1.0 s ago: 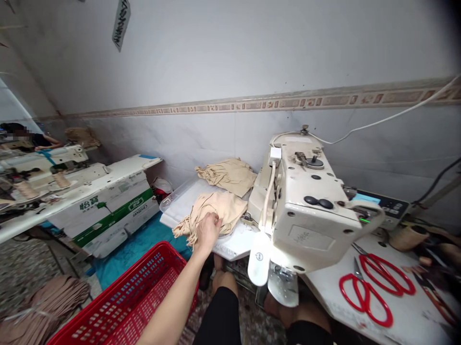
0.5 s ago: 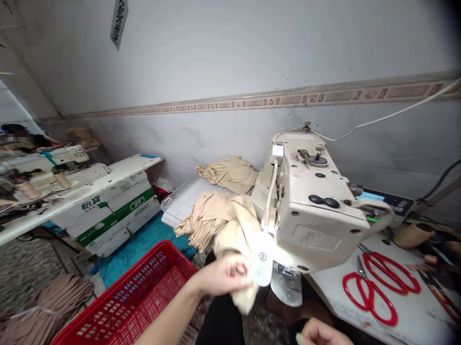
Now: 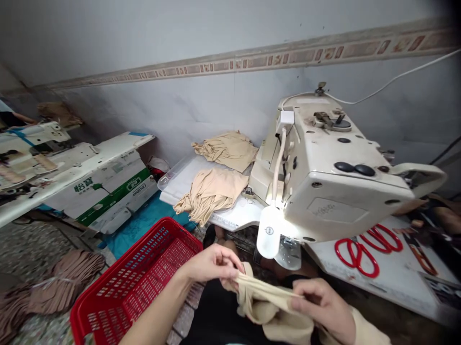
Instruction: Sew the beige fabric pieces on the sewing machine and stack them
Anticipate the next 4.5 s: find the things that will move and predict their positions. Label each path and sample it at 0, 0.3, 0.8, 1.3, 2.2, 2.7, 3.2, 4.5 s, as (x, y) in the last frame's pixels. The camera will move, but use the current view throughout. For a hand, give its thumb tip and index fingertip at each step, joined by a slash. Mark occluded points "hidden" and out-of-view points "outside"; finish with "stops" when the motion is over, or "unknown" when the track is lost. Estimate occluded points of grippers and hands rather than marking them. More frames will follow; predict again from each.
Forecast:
beige fabric piece: (272, 307) (270, 307) (277, 306) (272, 304) (281, 288) (284, 283) (291, 271) (281, 266)
left hand: (242, 281)/(246, 277) (275, 300)/(277, 293) (281, 289)/(283, 293) (279, 300)/(274, 300) (275, 267)/(277, 270) (278, 250)/(271, 256) (283, 238)/(268, 244) (267, 245)/(259, 249)

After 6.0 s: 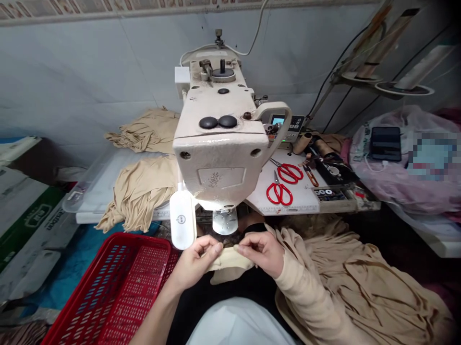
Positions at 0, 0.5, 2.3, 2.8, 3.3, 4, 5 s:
beige fabric piece: (229, 262) (227, 248) (221, 234) (224, 262) (226, 272) (226, 262) (225, 255)
left hand: (219, 246)/(219, 252) (219, 234)/(217, 232) (236, 273)/(240, 270) (211, 260)/(206, 263) (227, 274)/(219, 277) (220, 261)/(225, 244) (212, 277)/(219, 242)
right hand: (236, 247)/(238, 253) (236, 232)/(238, 241) (224, 267)/(218, 265) (242, 241)/(250, 251) (233, 242)/(234, 247) (230, 270)/(240, 274) (237, 241)/(239, 247)

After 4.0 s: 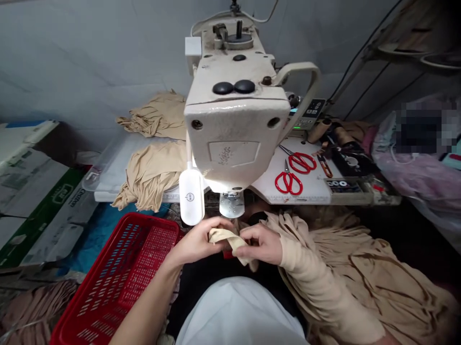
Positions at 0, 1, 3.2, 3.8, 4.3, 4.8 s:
beige fabric piece: (232, 243) (231, 236) (239, 216) (237, 215) (226, 215) (238, 264)
left hand: (226, 242)/(232, 227) (218, 255)/(226, 224) (226, 194)/(209, 207) unknown
right hand: (236, 251)/(245, 255) (244, 225)/(245, 230) (253, 195)/(254, 200) (253, 198)/(253, 203) (240, 227)/(240, 229) (229, 265)/(245, 267)

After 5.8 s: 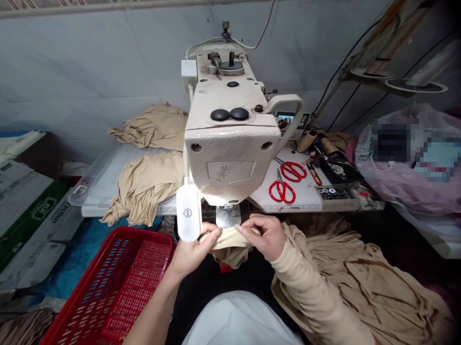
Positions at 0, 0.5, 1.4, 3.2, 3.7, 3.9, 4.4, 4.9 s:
beige fabric piece: (230, 243) (234, 233) (235, 227) (235, 229) (235, 228) (236, 227) (215, 232) (224, 250)
left hand: (218, 231)/(221, 235) (220, 211)/(213, 215) (219, 206)/(208, 212) (223, 210)/(213, 216) (227, 205)/(211, 215) (226, 205)/(215, 215) (196, 223)/(194, 220) (214, 254)/(211, 255)
right hand: (239, 227)/(242, 236) (244, 212)/(248, 220) (245, 204)/(247, 211) (244, 210)/(247, 218) (247, 207)/(250, 215) (246, 209)/(249, 216) (247, 229)/(245, 231) (235, 246)/(228, 245)

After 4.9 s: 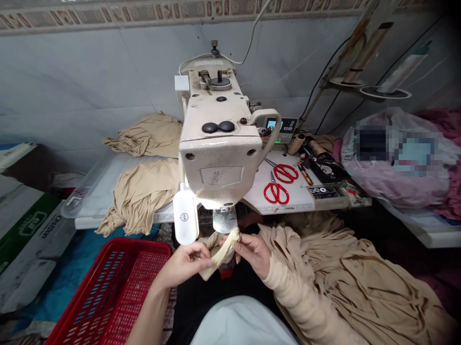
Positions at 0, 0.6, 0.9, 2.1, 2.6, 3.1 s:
beige fabric piece: (222, 253) (230, 265) (227, 256) (259, 244) (231, 284) (218, 263)
left hand: (212, 258)/(209, 260) (226, 256)/(227, 252) (217, 246)/(222, 245) (243, 283)/(240, 284) (237, 267)/(237, 276) (195, 268)/(198, 268)
right hand: (232, 248)/(225, 248) (237, 252)/(237, 255) (233, 242)/(234, 248) (309, 205)/(309, 214) (229, 264)/(228, 260) unknown

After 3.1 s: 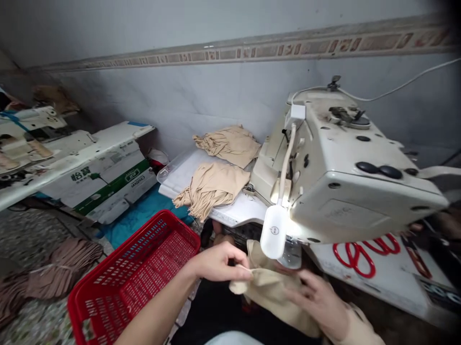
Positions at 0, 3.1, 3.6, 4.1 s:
beige fabric piece: hidden (212, 180) (229, 239) (237, 285)
left hand: (251, 279)/(248, 280) (206, 187)/(206, 189) (251, 255)/(247, 255) (226, 230)/(225, 224)

